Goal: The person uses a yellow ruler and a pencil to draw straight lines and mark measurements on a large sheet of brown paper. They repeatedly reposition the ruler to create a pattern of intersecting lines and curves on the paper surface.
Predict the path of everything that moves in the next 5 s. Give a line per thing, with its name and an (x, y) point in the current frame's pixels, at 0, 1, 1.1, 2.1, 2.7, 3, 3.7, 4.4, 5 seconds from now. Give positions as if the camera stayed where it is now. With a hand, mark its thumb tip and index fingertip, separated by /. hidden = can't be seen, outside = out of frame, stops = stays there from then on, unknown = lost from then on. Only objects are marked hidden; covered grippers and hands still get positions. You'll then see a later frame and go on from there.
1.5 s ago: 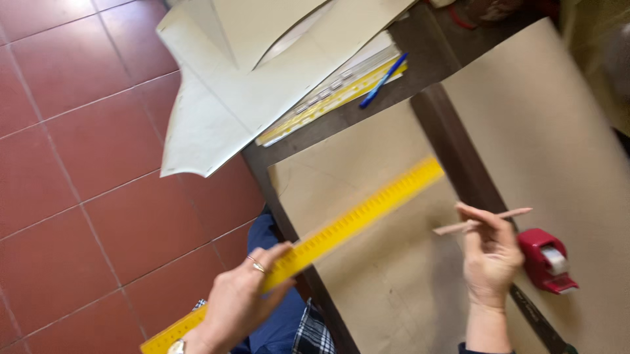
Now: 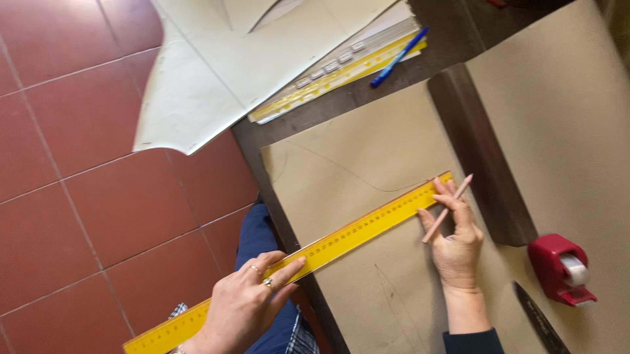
yellow ruler: (291, 265) (292, 266) (289, 267) (295, 268) (302, 263) (301, 264) (300, 262) (287, 269) (299, 334)
pale pink pencil: (448, 208) (447, 211) (449, 210) (467, 212) (335, 234) (333, 235) (457, 164) (459, 198) (479, 266)
left hand: (293, 284)/(301, 261) (314, 283)/(306, 260) (317, 289)/(313, 282) (387, 269)/(389, 249) outside/(406, 325) (393, 353)/(404, 322) (381, 265)/(381, 250) (341, 271)/(375, 238) (286, 348)/(286, 319)
right hand: (419, 214)/(435, 198) (419, 212)/(434, 199) (419, 212)/(434, 200) (464, 220)/(445, 186) (314, 239)/(312, 243) (315, 239)/(313, 243) (439, 164)/(436, 178) (448, 211)/(434, 194) (457, 271)/(453, 255)

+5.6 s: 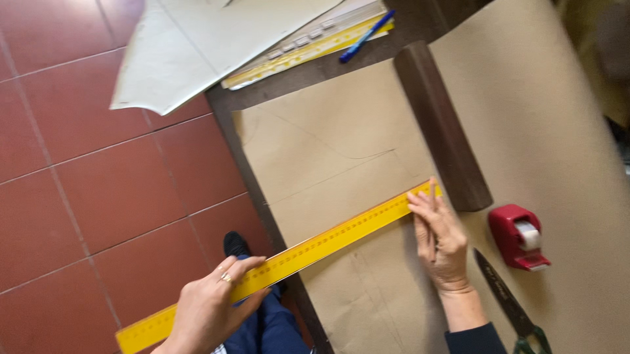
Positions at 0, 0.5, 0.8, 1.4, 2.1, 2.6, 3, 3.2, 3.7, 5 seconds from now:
yellow ruler: (281, 265) (293, 268) (295, 263) (290, 257) (290, 271) (250, 244) (323, 167) (339, 179) (267, 256) (278, 114)
pale pink pencil: (433, 218) (427, 215) (424, 216) (419, 213) (422, 214) (404, 240) (423, 290) (431, 294) (381, 230) (452, 235)
left hand: (265, 288)/(262, 258) (272, 295)/(269, 265) (271, 291)/(267, 260) (268, 282)/(269, 257) (275, 295)/(278, 269) (236, 249)/(258, 223) (321, 158)/(298, 121) (328, 155)/(313, 124) (261, 271)/(274, 237) (222, 199)/(218, 158)
right hand: (415, 215)/(410, 206) (411, 211)/(407, 205) (408, 212)/(403, 208) (402, 212)/(399, 205) (405, 212)/(401, 203) (368, 271)/(385, 237) (373, 290)/(405, 269) (387, 291)/(417, 272) (355, 262)/(361, 228) (438, 241)/(424, 224)

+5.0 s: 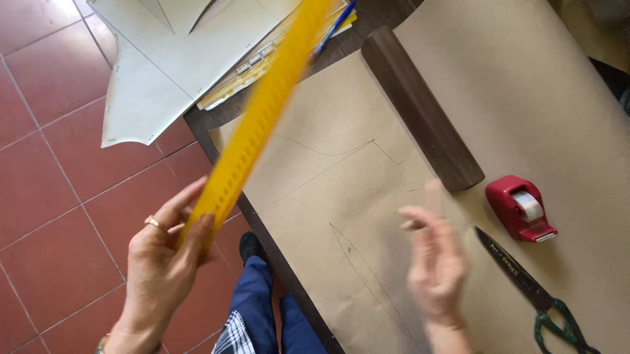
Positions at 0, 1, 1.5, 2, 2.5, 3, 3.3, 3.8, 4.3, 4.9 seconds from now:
yellow ruler: (250, 133) (250, 247) (264, 243) (265, 244) (267, 239) (267, 233) (267, 232) (270, 231) stops
pale pink pencil: (434, 221) (424, 181) (421, 180) (423, 182) (438, 187) (389, 206) (390, 208) (390, 208) (393, 207) (396, 207)
left hand: (210, 219)/(202, 182) (252, 247)/(259, 221) (255, 251)/(265, 224) (255, 250)/(266, 223) (254, 252)/(261, 223) (250, 251)/(252, 224) (250, 251)/(250, 223) (253, 252)/(251, 222) stops
right hand: (421, 229)/(407, 214) (410, 183)/(409, 165) (408, 181)/(404, 164) (415, 182)/(410, 165) (432, 189)/(435, 165) (366, 201)/(365, 201) (369, 203)/(367, 202) (369, 203)/(365, 203) (371, 203)/(367, 204) (374, 204)/(370, 204)

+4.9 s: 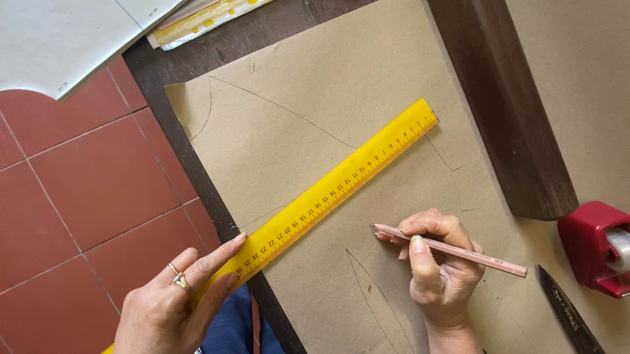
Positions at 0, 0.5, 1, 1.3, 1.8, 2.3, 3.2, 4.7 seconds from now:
yellow ruler: (258, 250) (261, 254) (261, 254) (260, 259) (271, 256) (271, 256) (235, 278) (210, 274)
pale pink pencil: (450, 249) (445, 249) (475, 254) (469, 231) (458, 227) (455, 224) (450, 226) (454, 223)
left hand: (226, 276)/(232, 237) (232, 278)/(241, 238) (230, 277)/(241, 236) (231, 279)/(244, 238) (233, 276)/(249, 236) (233, 274)/(250, 235) (239, 277)/(254, 241) (231, 264)/(249, 227)
right hand: (416, 238)/(406, 236) (409, 235)/(403, 234) (446, 229)/(437, 218) (458, 214)/(449, 192) (447, 206)/(441, 184) (445, 205)/(440, 184) (441, 208)/(431, 192) (445, 204)/(434, 190)

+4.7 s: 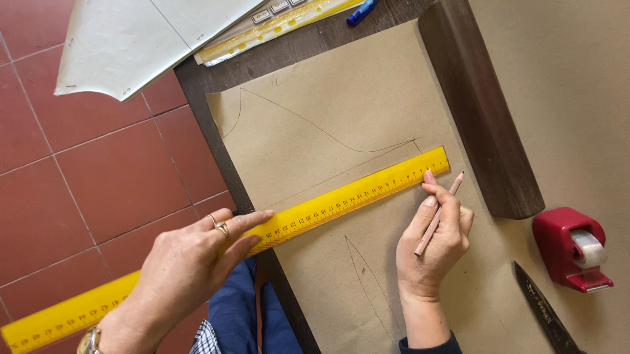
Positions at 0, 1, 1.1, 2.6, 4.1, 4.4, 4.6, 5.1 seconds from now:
yellow ruler: (234, 246) (247, 246) (246, 247) (247, 252) (367, 189) stops
pale pink pencil: (440, 213) (437, 215) (438, 214) (441, 212) (464, 214) (455, 215) stops
left hand: (251, 240)/(266, 212) (253, 245)/(267, 218) (253, 246)/(266, 218) (322, 238)/(320, 203) (363, 194)/(397, 178) (365, 211)/(396, 181) (355, 205)/(395, 182) (355, 206)/(395, 183)
right hand: (432, 198)/(424, 186) (428, 198)/(420, 187) (429, 198)/(421, 187) (433, 197)/(425, 185) (464, 194)/(460, 183) (456, 198)/(452, 186) stops

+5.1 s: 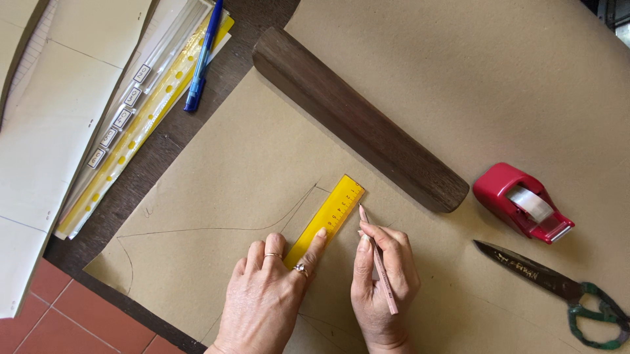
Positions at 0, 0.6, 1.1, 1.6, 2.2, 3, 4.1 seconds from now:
yellow ruler: (299, 256) (298, 253) (300, 255) (158, 268) outside outside outside
pale pink pencil: (377, 259) (375, 258) (388, 274) (307, 341) outside (532, 342) (492, 327)
left hand: (296, 274)/(322, 232) (308, 273)/(321, 233) (296, 281)/(292, 232) (125, 233)/(125, 245) outside outside outside
right hand: (369, 240)/(364, 227) (366, 240)/(360, 224) (378, 253)/(358, 245) outside/(279, 346) outside (506, 331)/(493, 319) (469, 319)/(462, 307)

